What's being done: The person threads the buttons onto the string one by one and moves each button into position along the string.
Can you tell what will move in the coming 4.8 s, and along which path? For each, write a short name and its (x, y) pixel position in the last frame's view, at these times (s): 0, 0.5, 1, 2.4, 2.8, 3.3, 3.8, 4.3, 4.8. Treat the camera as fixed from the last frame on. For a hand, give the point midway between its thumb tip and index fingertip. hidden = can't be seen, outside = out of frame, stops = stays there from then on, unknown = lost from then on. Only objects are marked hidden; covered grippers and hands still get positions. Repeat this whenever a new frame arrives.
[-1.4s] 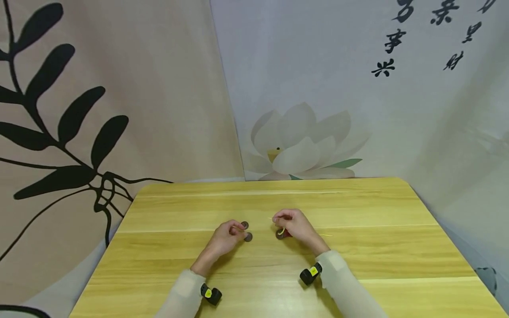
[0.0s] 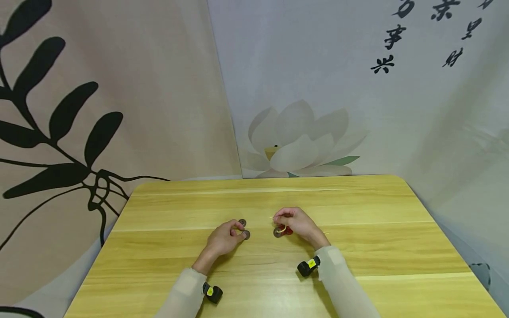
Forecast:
round brown button: (246, 235) (246, 235) (246, 235) (247, 236) (247, 236) (246, 232) (245, 223) (250, 218) (255, 217)
left hand: (241, 232) (241, 233) (240, 234) (240, 236) (239, 235) (238, 232) (237, 224) (243, 220) (248, 218)

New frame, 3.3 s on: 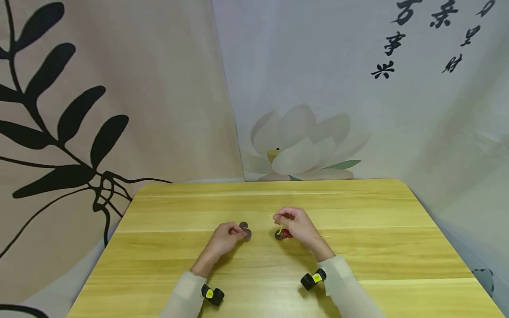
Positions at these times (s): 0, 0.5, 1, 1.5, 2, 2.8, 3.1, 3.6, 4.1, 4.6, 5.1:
round brown button: (247, 234) (247, 225) (252, 220) (257, 219) (260, 221) (262, 222) stops
left hand: (240, 234) (239, 226) (245, 222) (250, 220) (253, 222) stops
right hand: (271, 218) (266, 219) (264, 220) (264, 222) (263, 223) (262, 224) (262, 224) (262, 224) (260, 225) stops

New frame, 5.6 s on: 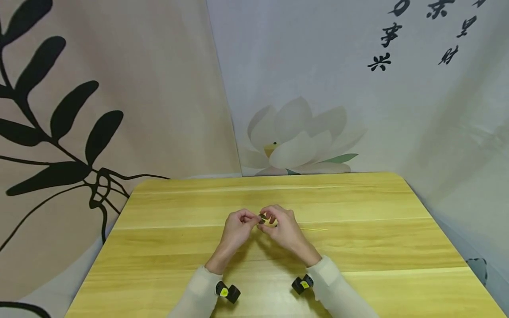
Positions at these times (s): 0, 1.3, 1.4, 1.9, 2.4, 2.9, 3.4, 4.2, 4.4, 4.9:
round brown button: (262, 220) (263, 219) (263, 219) (263, 221) (263, 221) (264, 221) (263, 221) (267, 222) (269, 222) (272, 223)
right hand: (254, 220) (257, 220) (258, 220) (257, 221) (257, 221) (258, 222) (257, 223) (261, 224) (263, 224) (267, 225)

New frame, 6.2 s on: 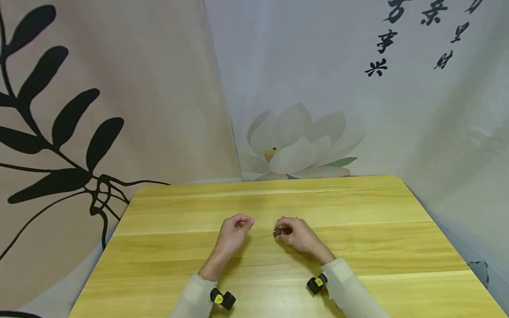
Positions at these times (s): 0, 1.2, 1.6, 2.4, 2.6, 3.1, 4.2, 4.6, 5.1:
left hand: (248, 222) (246, 220) (248, 220) (248, 221) (248, 221) (249, 222) (251, 222) (246, 221) (233, 218)
right hand: (270, 233) (271, 234) (271, 233) (259, 225) (256, 223) (254, 225) (256, 225) (258, 223) (263, 220)

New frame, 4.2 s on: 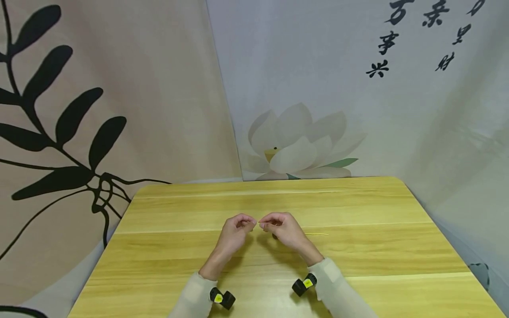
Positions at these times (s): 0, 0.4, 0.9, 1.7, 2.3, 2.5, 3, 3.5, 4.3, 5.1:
thin yellow string: (262, 224) (269, 225) (276, 229) (282, 229) stops
left hand: (251, 222) (247, 220) (233, 217) (238, 223) (239, 224) (238, 225) (238, 226) (238, 225) (239, 222) (242, 222)
right hand: (256, 224) (258, 223) (263, 220) (271, 218) (272, 221) stops

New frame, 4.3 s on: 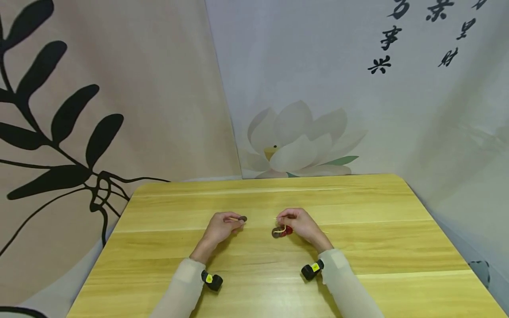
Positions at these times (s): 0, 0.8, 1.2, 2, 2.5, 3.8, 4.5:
round brown button: (243, 218) (245, 220) (244, 221) (245, 224) (245, 223) (250, 223) (254, 220)

